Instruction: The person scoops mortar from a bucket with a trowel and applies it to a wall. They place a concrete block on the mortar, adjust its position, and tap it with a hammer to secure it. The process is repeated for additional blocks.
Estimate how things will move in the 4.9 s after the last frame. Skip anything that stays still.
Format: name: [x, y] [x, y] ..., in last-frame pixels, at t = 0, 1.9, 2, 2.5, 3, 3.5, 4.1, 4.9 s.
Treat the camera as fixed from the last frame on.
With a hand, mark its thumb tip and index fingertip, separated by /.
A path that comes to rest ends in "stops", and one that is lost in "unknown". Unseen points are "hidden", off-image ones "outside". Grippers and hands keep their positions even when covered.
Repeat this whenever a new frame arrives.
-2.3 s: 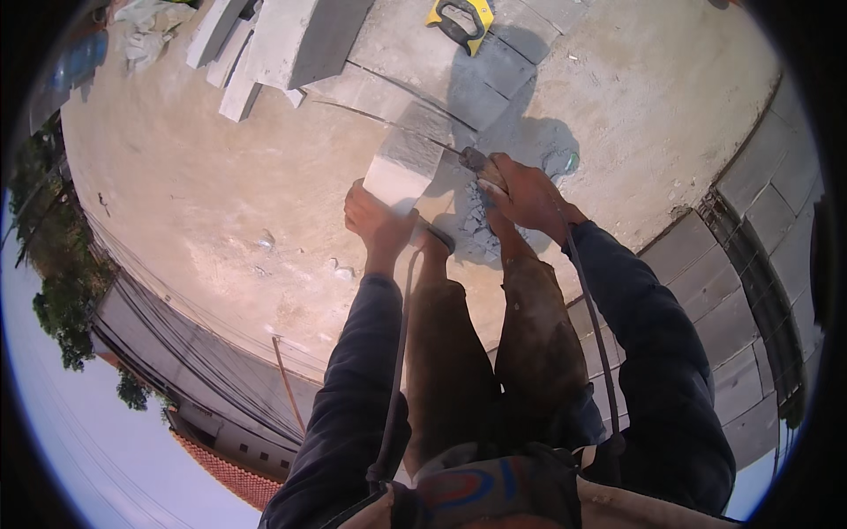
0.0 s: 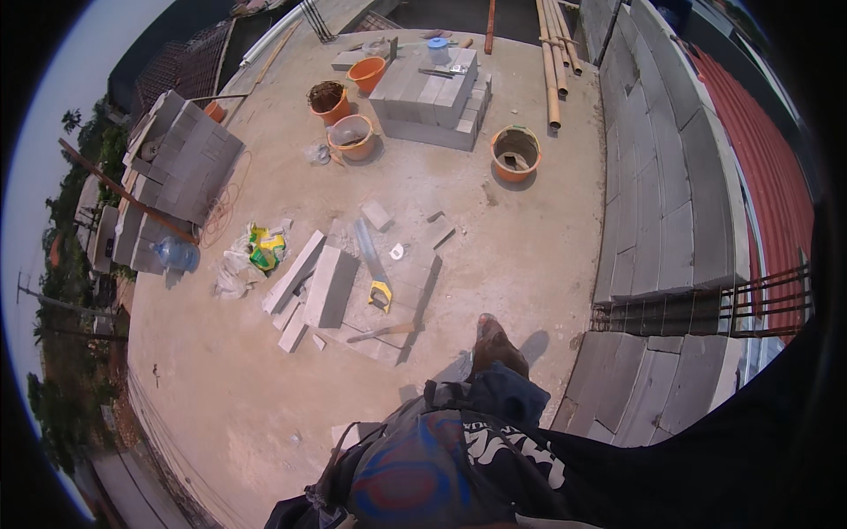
light gray cut concrete block: hidden [487, 220] [495, 210] [478, 94] outside outside outside outside
orange mortar bucket with yellow handle: [515, 155] [501, 209] [506, 207] [525, 138] [571, 74] [568, 51] [572, 47] [588, 34]
mortar-covered trowel: [515, 160] [515, 160] [515, 160] [555, 99] [588, 47] [590, 39] [592, 32] outside
left hand: [363, 449]/[334, 444] [516, 215]/[474, 212] [524, 201]/[482, 205] [490, 96]/[463, 80] outside outside outside outside
right hand: [813, 308]/[814, 309] [514, 144]/[514, 140] [522, 145]/[522, 145] [538, 86]/[539, 93] [571, 33]/[574, 39] [570, 14]/[571, 23] [576, 11]/[579, 19] outside

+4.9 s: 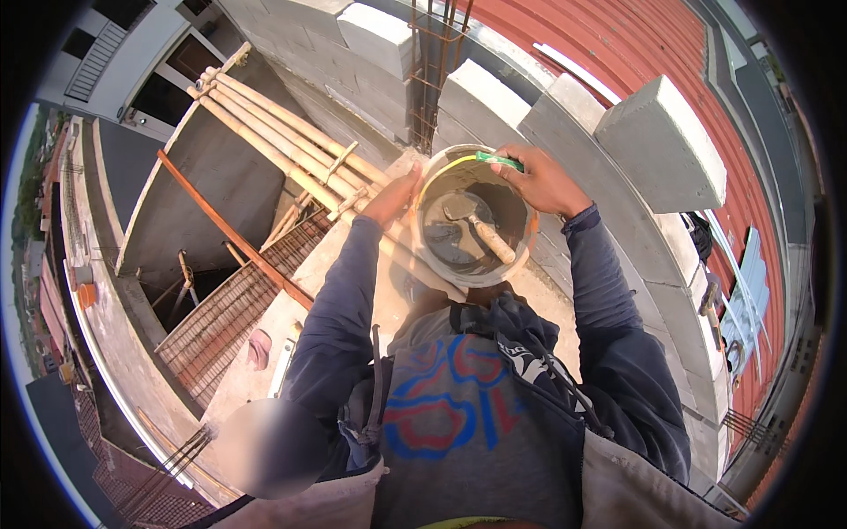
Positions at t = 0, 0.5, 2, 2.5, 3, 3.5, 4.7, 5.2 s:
orange mortar bucket with yellow handle: [472, 218] [396, 203] [379, 123] [413, 126] [389, 175] [345, 196] [432, 133] [436, 137]
mortar-covered trowel: [479, 227] [407, 214] [394, 191] [458, 184] [502, 129] [474, 134] [446, 183] [424, 210]
left hand: [417, 167]/[422, 184] [357, 175]/[354, 192] [360, 98]/[345, 113] [356, 114]/[359, 124] [338, 171]/[339, 183] [300, 190]/[300, 204] [415, 114]/[393, 127] [424, 116]/[409, 127]
right hand: [494, 167]/[494, 163] [431, 219]/[434, 199] [399, 189]/[394, 180] [477, 174]/[457, 173] [500, 168]/[509, 145] [478, 172]/[482, 148] [449, 203]/[452, 177] [436, 219]/[433, 195]

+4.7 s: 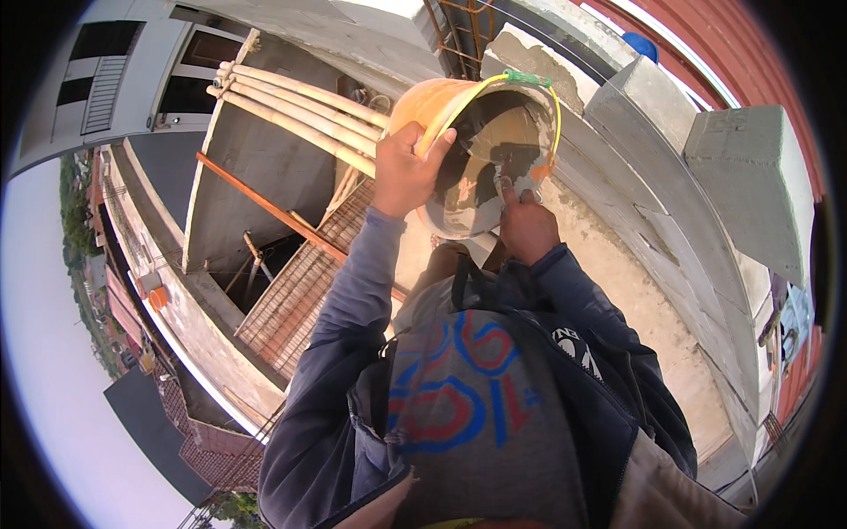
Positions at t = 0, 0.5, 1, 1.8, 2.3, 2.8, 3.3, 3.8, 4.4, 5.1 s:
orange mortar bucket with yellow handle: [476, 156] [482, 163] [445, 145] [386, 206] [436, 183] [470, 188] [379, 223] [352, 167] [426, 173] [393, 190]
mortar-covered trowel: [503, 183] [481, 219] [518, 208] [528, 96] [496, 202] [501, 190] [423, 252] [432, 251] [565, 151] [668, 97]
left hand: [450, 136]/[426, 153] [463, 139]/[445, 152] [374, 149]/[382, 166] [332, 217]/[340, 232] [386, 184]/[379, 199] [403, 158]/[406, 182] [357, 188]/[365, 201] [281, 174]/[301, 185] [356, 171]/[370, 186] [341, 197]/[354, 210]
right hand: [507, 216]/[509, 183] [494, 241]/[488, 210] [549, 217]/[524, 207] [507, 134]/[525, 115] [504, 229]/[508, 201] [525, 213]/[547, 186] [436, 275]/[440, 247] [437, 263]/[430, 243] [561, 164]/[552, 164] [663, 187]/[673, 165]

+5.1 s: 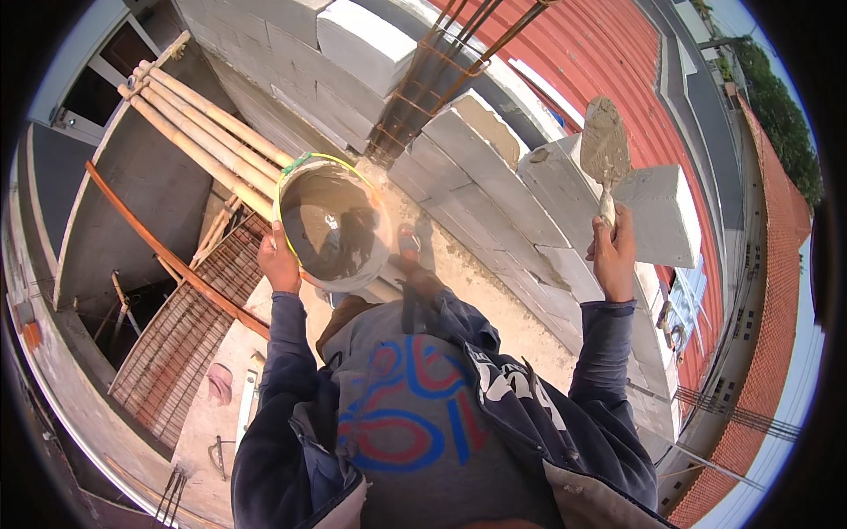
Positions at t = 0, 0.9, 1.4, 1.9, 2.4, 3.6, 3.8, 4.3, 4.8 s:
orange mortar bucket with yellow handle: [332, 225] [335, 253] [306, 237] [334, 231] [359, 246] [395, 256] [404, 272] [458, 268] [507, 305]
mortar-covered trowel: [605, 165] [592, 147] [574, 133] [621, 149] [376, 278] [591, 154] [651, 180] [504, 263] [527, 303]
left hand: [276, 225]/[287, 242] [286, 267]/[301, 283] [260, 250]/[274, 266] [274, 235]/[289, 249] [331, 212]/[326, 236] [366, 260]/[361, 266] [368, 277]/[364, 279] [441, 272]/[433, 272] [490, 323]/[473, 295]
right hand: [596, 223]/[601, 209] [640, 150]/[634, 148] [603, 136]/[620, 141] [674, 176]/[665, 154] [403, 307]/[394, 279] [653, 167]/[632, 158] [688, 217]/[671, 197] [514, 256]/[517, 238] [547, 325]/[546, 315]

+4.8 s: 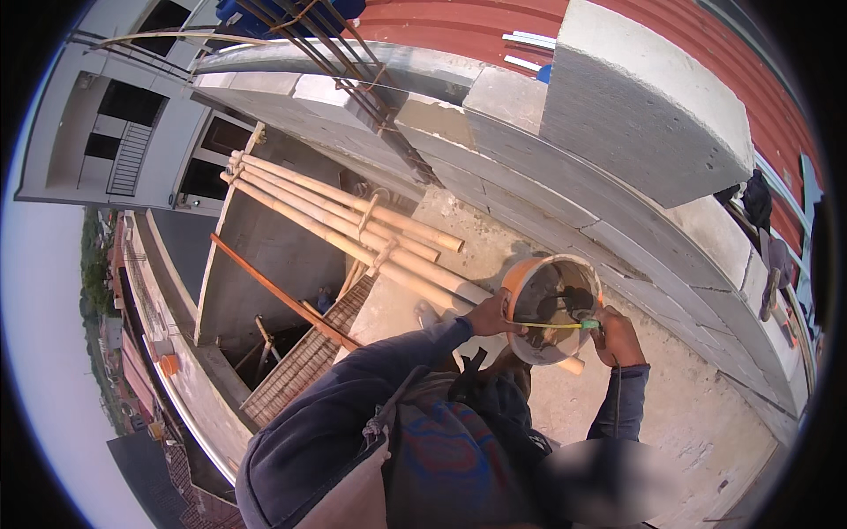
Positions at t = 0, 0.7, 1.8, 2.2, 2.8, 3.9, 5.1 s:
light gray cut concrete block: [642, 108] [642, 108] [607, 87] [452, 54] [436, 78] [396, 51] [416, 100]
orange mortar bucket with yellow handle: [549, 308] [599, 334] [593, 324] stops
left hand: [523, 331]/[510, 300] [422, 319]/[410, 308] [373, 326]/[372, 326] [399, 116]/[454, 113] [407, 122]/[463, 103] [397, 329]/[398, 333] [378, 301]/[378, 304]
right hand: [595, 328]/[593, 315] [592, 335]/[595, 334] [692, 136]/[646, 17] [556, 37]/[431, 14] [408, 63]/outside [420, 40]/[375, 6] [442, 107]/[410, 64]

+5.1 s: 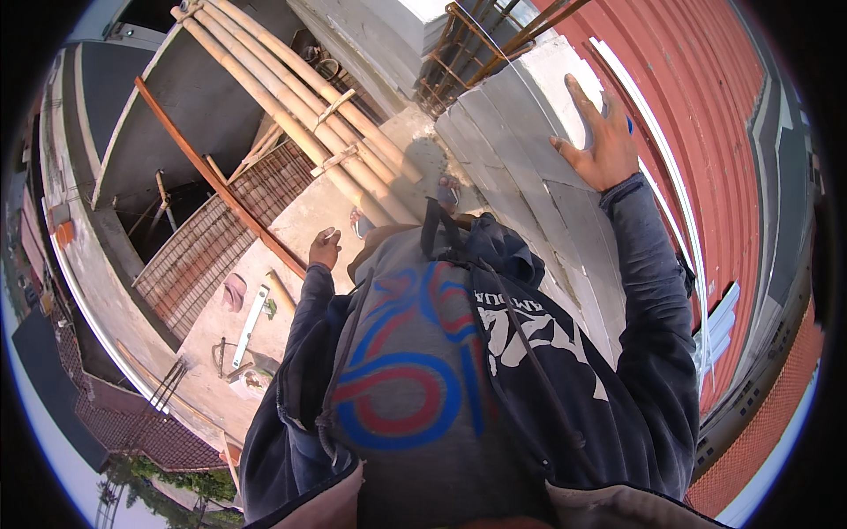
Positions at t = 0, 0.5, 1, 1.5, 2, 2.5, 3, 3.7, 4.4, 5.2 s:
light gray cut concrete block: [536, 106] [561, 110] [561, 110] [555, 107] [569, 114] [542, 102] stops
hammer with orange and black handle: hidden hidden hidden [642, 385] [685, 350] [680, 185] [623, 145] [634, 149] [609, 138] [645, 151]
left hand: [338, 231]/[334, 229] [330, 188]/[328, 186] [490, 152]/[502, 115] [525, 122]/[575, 120] [542, 130]/[586, 106] [536, 76]/[496, 51] [532, 78]/[486, 55] [544, 80]/[483, 54] [542, 79]/[474, 49] [536, 75]/[484, 50]
right hand: [558, 139]/[569, 80] [615, 150]/[639, 118] [661, 370]/[665, 365] [636, 392]/[646, 381] [677, 362]/[688, 357] [678, 227]/[696, 198] [642, 180]/[642, 153] [657, 182]/[655, 153] [622, 156]/[609, 141] [653, 188]/[664, 167]

